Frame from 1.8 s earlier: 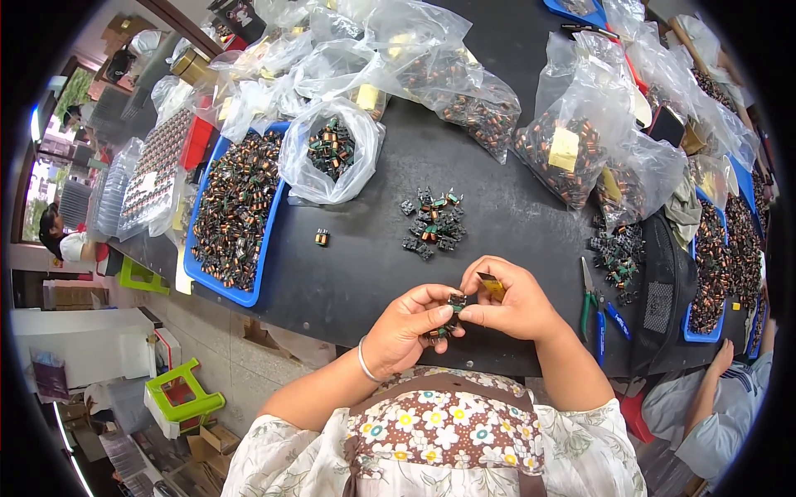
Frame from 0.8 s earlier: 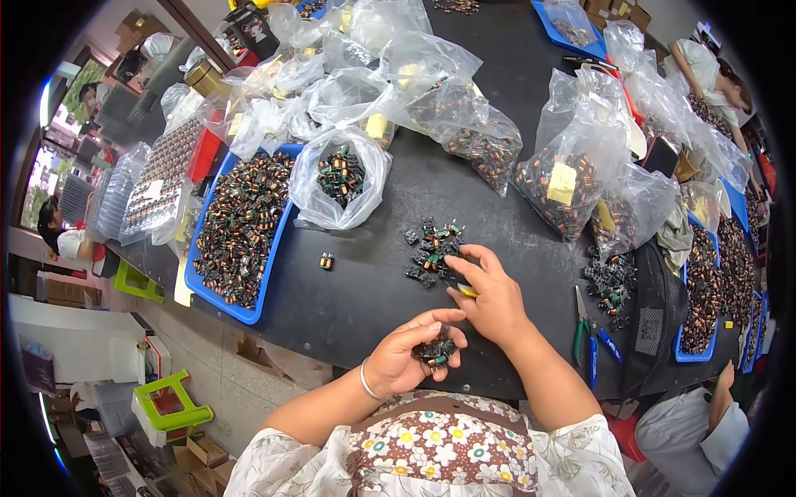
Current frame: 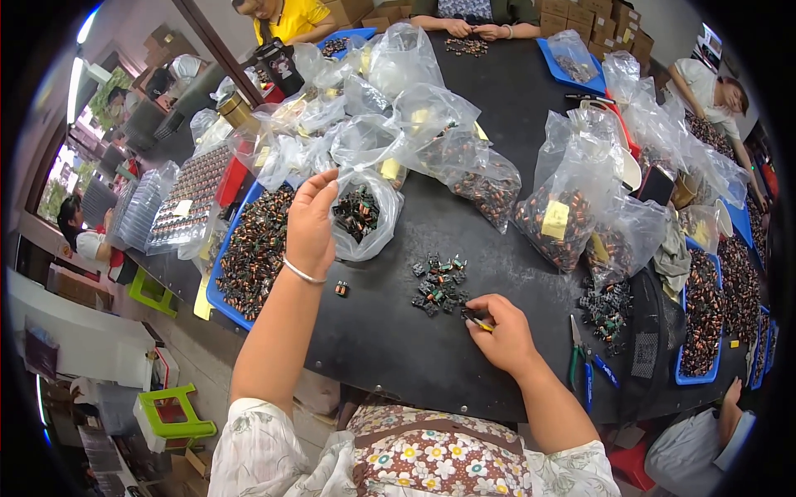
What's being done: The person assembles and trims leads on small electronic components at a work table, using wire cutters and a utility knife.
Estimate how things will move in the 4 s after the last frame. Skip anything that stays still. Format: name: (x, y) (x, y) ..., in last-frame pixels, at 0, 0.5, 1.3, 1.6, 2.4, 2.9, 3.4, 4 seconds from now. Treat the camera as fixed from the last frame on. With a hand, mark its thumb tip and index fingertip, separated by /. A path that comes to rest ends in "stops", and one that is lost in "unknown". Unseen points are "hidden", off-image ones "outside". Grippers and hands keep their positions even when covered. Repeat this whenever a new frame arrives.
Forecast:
yellow utility knife: (483, 324) (488, 325) (511, 314) (517, 318) (505, 327) (492, 334) (492, 348) (505, 316)
small black coil component: (469, 314) (471, 314) (482, 314) (484, 320) (473, 335) (462, 346) (456, 362) (459, 361)
left hand: (333, 183)/(336, 172) outside/(588, 468) (455, 267)/(448, 250) (484, 299)/(485, 284) (454, 353)/(455, 335) (453, 352)/(457, 337) (449, 361)/(453, 350) (443, 345)/(450, 338)
right hand: (472, 323)/(475, 307) (477, 323)/(477, 306) (483, 324)/(482, 306) (487, 328)/(487, 311) (477, 346)/(478, 327) (464, 356)/(469, 339) (472, 357)/(474, 348) (491, 323)/(496, 311)

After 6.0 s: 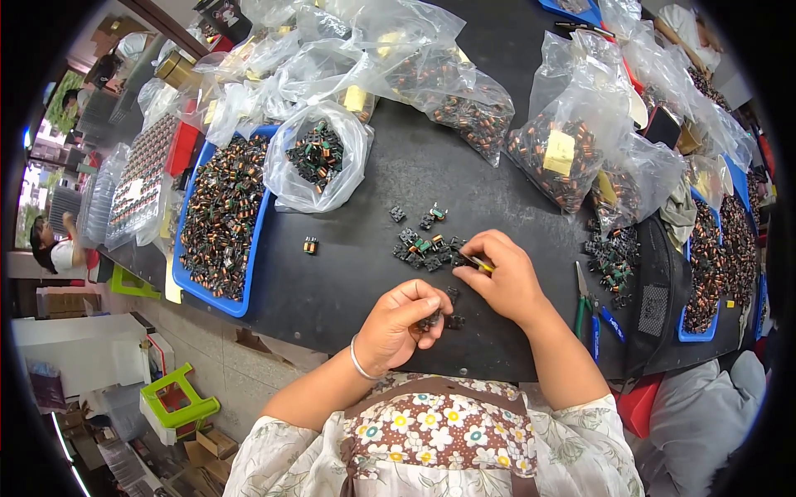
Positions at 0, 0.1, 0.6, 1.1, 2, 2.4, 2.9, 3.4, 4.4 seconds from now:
yellow utility knife: (480, 263) (485, 274) (482, 300) (485, 301) (491, 295) (503, 267) (492, 275) (485, 299) (489, 263)
small black coil component: (428, 321) (419, 324) (422, 333) (421, 337) (415, 336) (412, 336) (409, 335) (416, 341) hidden
small black coil component: (458, 260) (464, 269) (455, 300) (456, 303) (451, 304) (446, 303) (420, 321) (432, 332) hidden
small black coil component: hidden hidden hidden hidden (463, 261) (463, 261) (465, 274) (454, 310) hidden
left hand: (432, 299)/(441, 293) (430, 296)/(440, 291) (444, 299)/(453, 291) (444, 303)/(456, 296) (439, 303)/(448, 294) (439, 306)/(443, 290) (426, 295)/(439, 298) (446, 304)/(456, 303) (376, 251)/(385, 249)
right hand: (464, 271)/(469, 251) (464, 281)/(472, 263) (455, 310)/(471, 286) (454, 317)/(474, 291) (461, 312)/(468, 295) (486, 271)/(486, 260) (474, 284)/(474, 265) (465, 310)/(455, 289) (482, 233)/(483, 199)

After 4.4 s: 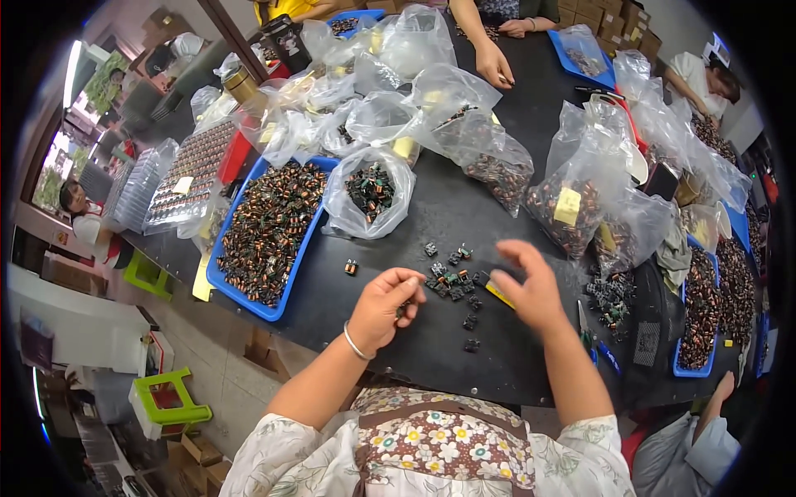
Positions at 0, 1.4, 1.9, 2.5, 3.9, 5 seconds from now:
small black and green coil component: hidden (502, 116) (411, 260) (414, 264) (418, 255) (390, 292)
left hand: (412, 280)/(420, 280) (415, 291)/(415, 285) (413, 287)/(415, 283) (415, 290)/(418, 285) (385, 189)/(389, 186) (381, 301)/(386, 283)
right hand: (500, 273)/(503, 245) (518, 102)/(490, 106) (413, 264)/(392, 252) (410, 271)/(395, 254) (412, 266)/(399, 245) (390, 300)/(380, 289)

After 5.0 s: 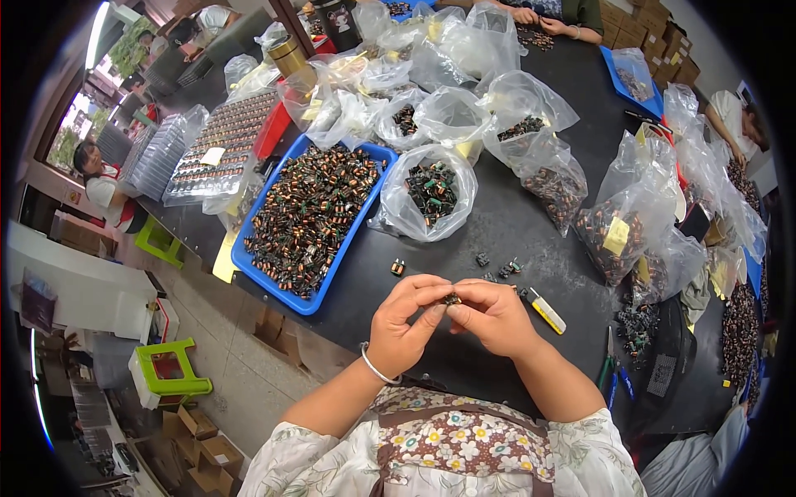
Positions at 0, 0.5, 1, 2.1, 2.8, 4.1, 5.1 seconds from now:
left hand: (441, 308)/(449, 290) (444, 311)/(455, 296) (446, 314)/(456, 304) (468, 419)/(485, 405) outside (479, 260)/(478, 245) outside/(671, 492)
right hand: (451, 309)/(440, 296) (457, 311)/(447, 298) (461, 317)/(441, 311) outside unknown

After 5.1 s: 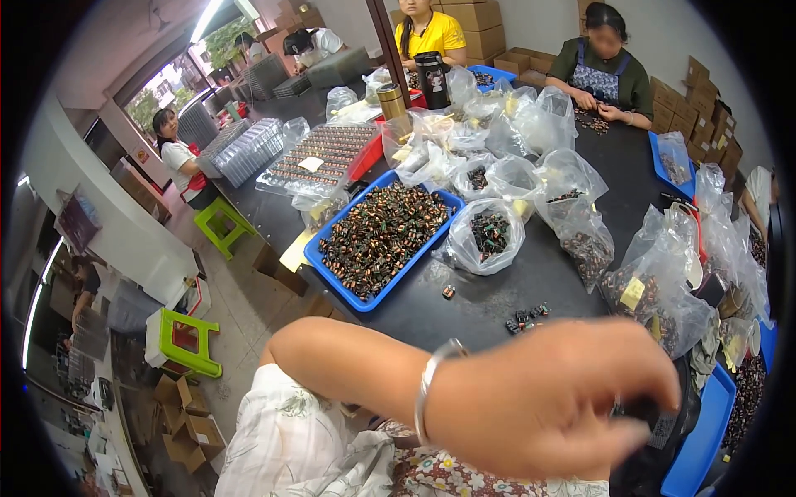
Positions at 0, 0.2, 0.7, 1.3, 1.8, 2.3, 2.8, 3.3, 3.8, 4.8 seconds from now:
yellow utility knife: hidden hidden hidden (587, 331) (555, 363) (557, 367) (554, 369) (556, 361) (561, 357) (555, 371)
small black and green coil component: hidden hidden hidden (549, 321) (528, 357) (534, 363) (530, 363) hidden hidden hidden
small black coil component: hidden hidden hidden hidden hidden hidden hidden (542, 356) (540, 363) (530, 369)
left hand: (624, 427)/(663, 399) outside/(687, 473) (668, 459)/(682, 430) (547, 310)/(556, 311) (525, 343)/(531, 354) (527, 355)/(535, 359) (524, 360)/(531, 357) (513, 360)/(520, 360) (517, 373)/(531, 367) (524, 367)/(529, 367)
right hand: (564, 332)/(561, 329) (562, 335)/(562, 332) (562, 334)/(561, 331) (576, 332)/(571, 330) (535, 368)/(541, 351) (539, 369)/(545, 360) (537, 369)/(544, 362) (549, 365)/(553, 351) (551, 358)/(557, 349) (535, 381)/(537, 361)

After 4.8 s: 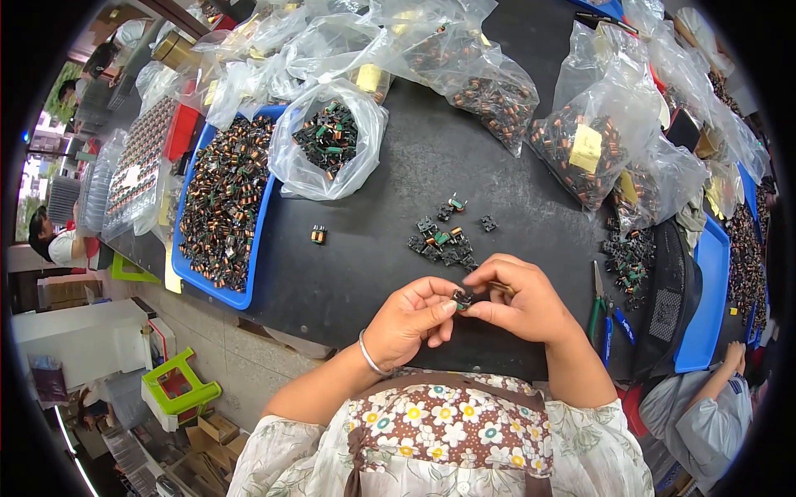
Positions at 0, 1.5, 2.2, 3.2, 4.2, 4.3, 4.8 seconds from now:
yellow utility knife: (500, 287) (494, 289) (486, 294) (487, 274) hidden hidden hidden
right hand: (475, 313)/(468, 285) (474, 307)/(469, 288) (480, 296)/(477, 284) (492, 277)/(491, 272) (477, 297)/(475, 299) stops

